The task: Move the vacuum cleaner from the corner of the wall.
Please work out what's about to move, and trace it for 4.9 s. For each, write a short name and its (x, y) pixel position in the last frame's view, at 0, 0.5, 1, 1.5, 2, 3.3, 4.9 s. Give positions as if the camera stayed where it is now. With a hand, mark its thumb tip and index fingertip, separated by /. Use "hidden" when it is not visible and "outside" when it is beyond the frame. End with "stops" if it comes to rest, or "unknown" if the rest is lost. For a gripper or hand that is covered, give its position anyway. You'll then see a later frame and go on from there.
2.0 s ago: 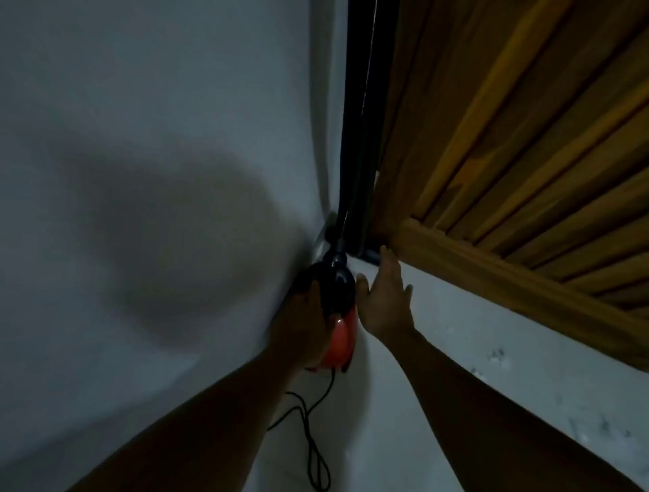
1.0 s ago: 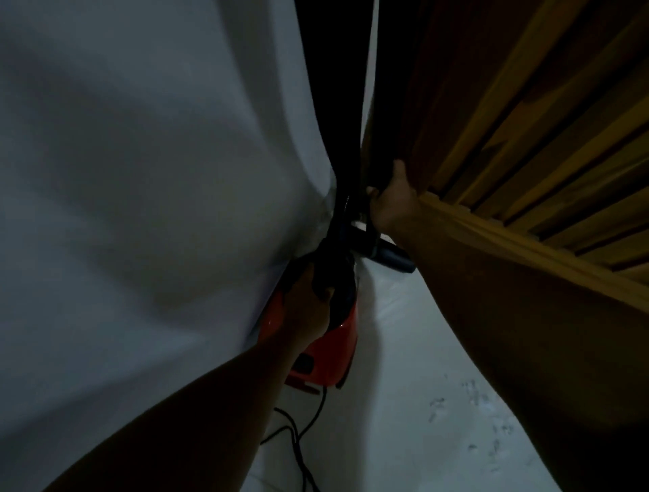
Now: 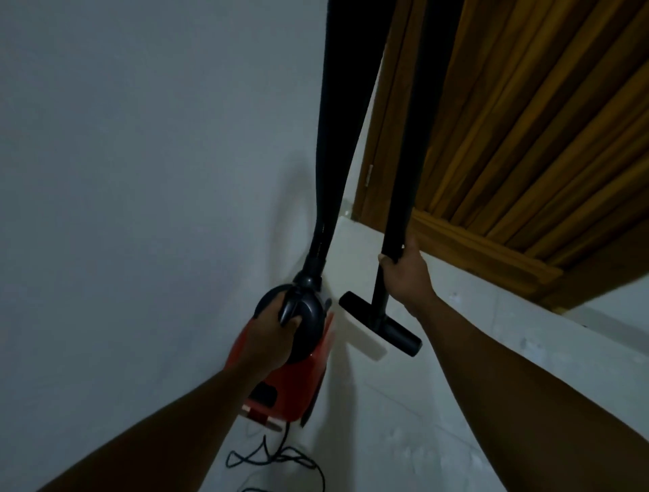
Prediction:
red and black vacuum cleaner with hose and wand: (284, 355) outside outside outside outside outside outside
left hand: (296, 317)/(296, 290) outside outside outside outside unknown
right hand: (385, 254)/(395, 233) (367, 472)/(378, 443) outside outside outside outside outside

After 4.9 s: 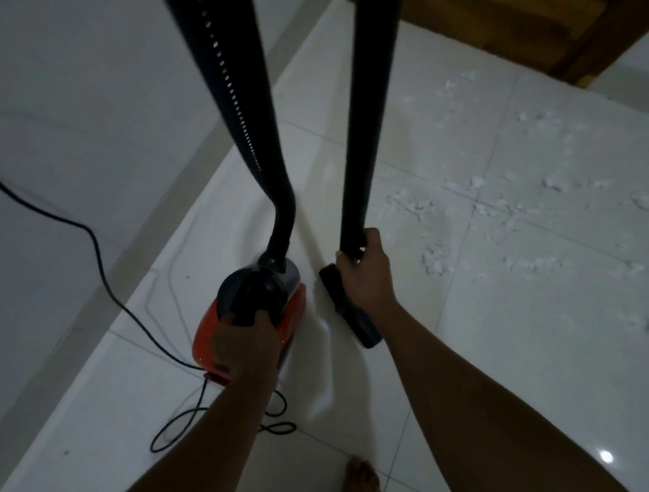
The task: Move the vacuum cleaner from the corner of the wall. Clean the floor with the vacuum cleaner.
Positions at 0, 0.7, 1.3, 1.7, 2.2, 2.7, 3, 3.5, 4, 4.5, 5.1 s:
red and black vacuum cleaner with hose and wand: (251, 314) (278, 342) hidden outside (207, 417) (217, 400) (210, 397) (253, 332) (305, 263) (295, 203) (380, 127)
left hand: (265, 305)/(258, 309) (352, 110)/(332, 110) unknown
right hand: (343, 251)/(355, 240) (334, 292)/(340, 274) (213, 315)/(224, 309) (277, 434)/(269, 436) (306, 464)/(347, 415) (334, 474)/(356, 414) (333, 417)/(347, 366) (369, 291)/(393, 265) (396, 191)/(415, 182) (441, 120)/(457, 118) (490, 65)/(502, 66)

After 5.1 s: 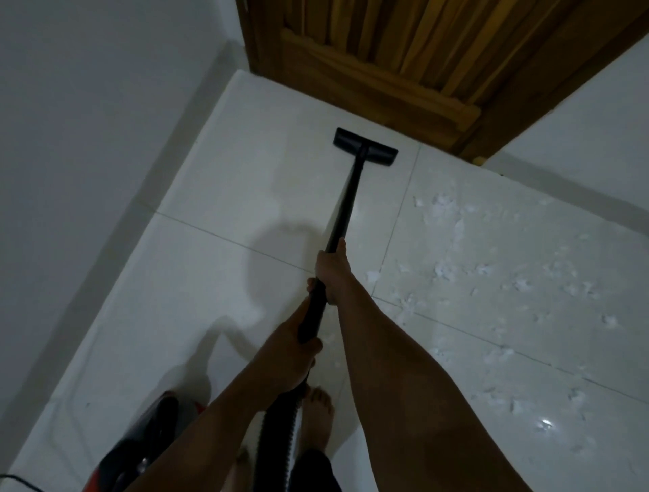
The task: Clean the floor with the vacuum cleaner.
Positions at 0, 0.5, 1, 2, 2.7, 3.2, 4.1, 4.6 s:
red and black vacuum cleaner with hose and wand: (144, 451) (154, 425) outside outside outside outside outside outside
left hand: (319, 335)/(318, 282) (348, 280)/(341, 236) (275, 388)/(272, 321) outside outside outside outside outside/(285, 470)
right hand: (322, 254)/(342, 239) (341, 214)/(358, 199) (295, 270)/(320, 251) outside outside outside outside (288, 394)/(312, 352)

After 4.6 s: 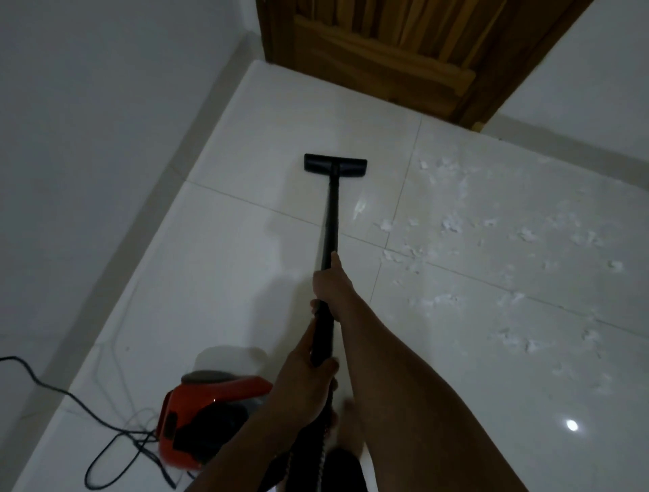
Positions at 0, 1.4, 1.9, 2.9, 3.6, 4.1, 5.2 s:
red and black vacuum cleaner with hose and wand: (211, 421) (210, 337) outside outside outside outside outside
left hand: (336, 356)/(324, 305) (335, 234)/(328, 198) outside/(288, 460) outside outside outside outside
right hand: (319, 278)/(337, 251) (328, 193)/(349, 171) (308, 381)/(342, 335) outside outside outside (366, 391)/(381, 369)

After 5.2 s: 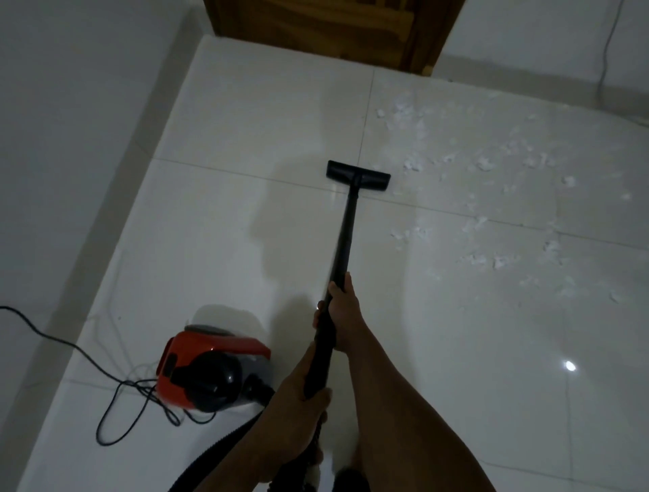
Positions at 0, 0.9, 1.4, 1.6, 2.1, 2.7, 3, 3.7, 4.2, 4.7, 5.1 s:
red and black vacuum cleaner with hose and wand: (211, 372) (274, 228) (267, 208) (265, 209) (240, 283) (202, 423) (213, 475) outside (249, 434) (256, 361) (294, 293)
left hand: (327, 386)/(325, 334) (388, 162)/(384, 128) (391, 124)/(387, 98) (391, 129)/(388, 100) (361, 221)/(355, 183) outside/(334, 466) outside outside outside/(423, 454) (420, 363)/(417, 307) (442, 251)/(431, 210)
right hand: (330, 289)/(344, 274) (368, 141)/(371, 138) (372, 105)/(374, 105) (372, 110)/(374, 110) (354, 169)/(365, 159) (339, 361)/(359, 338) (346, 463)/(365, 429) (388, 464)/(398, 434) (392, 368)/(394, 351) (393, 272)/(399, 263) (409, 198)/(409, 195)

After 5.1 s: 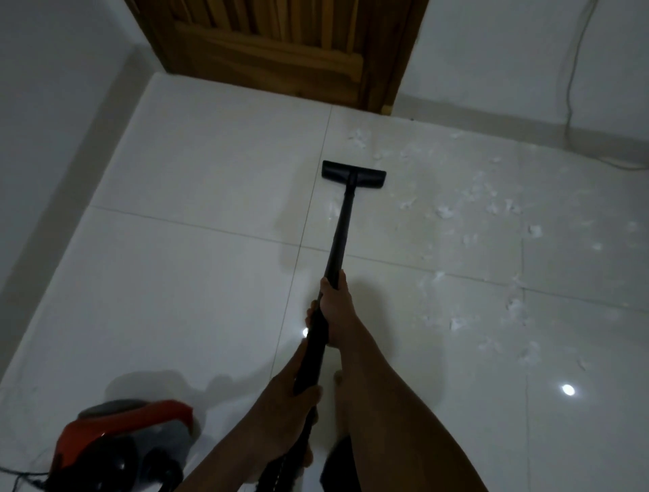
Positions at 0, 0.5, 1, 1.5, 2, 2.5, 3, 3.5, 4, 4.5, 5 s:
red and black vacuum cleaner with hose and wand: (122, 451) (199, 325) (214, 289) (204, 299) (163, 365) outside outside outside outside outside outside
left hand: (321, 384)/(313, 329) (361, 249)/(353, 212) (368, 231)/(366, 188) (373, 206)/(368, 174) (348, 262)/(344, 217) outside outside unknown
right hand: (321, 284)/(327, 275) (346, 198)/(350, 191) (355, 187)/(359, 180) (358, 169)/(361, 166) (342, 200)/(352, 191) (313, 373)/(318, 356) outside outside outside outside (333, 491)/(335, 470)

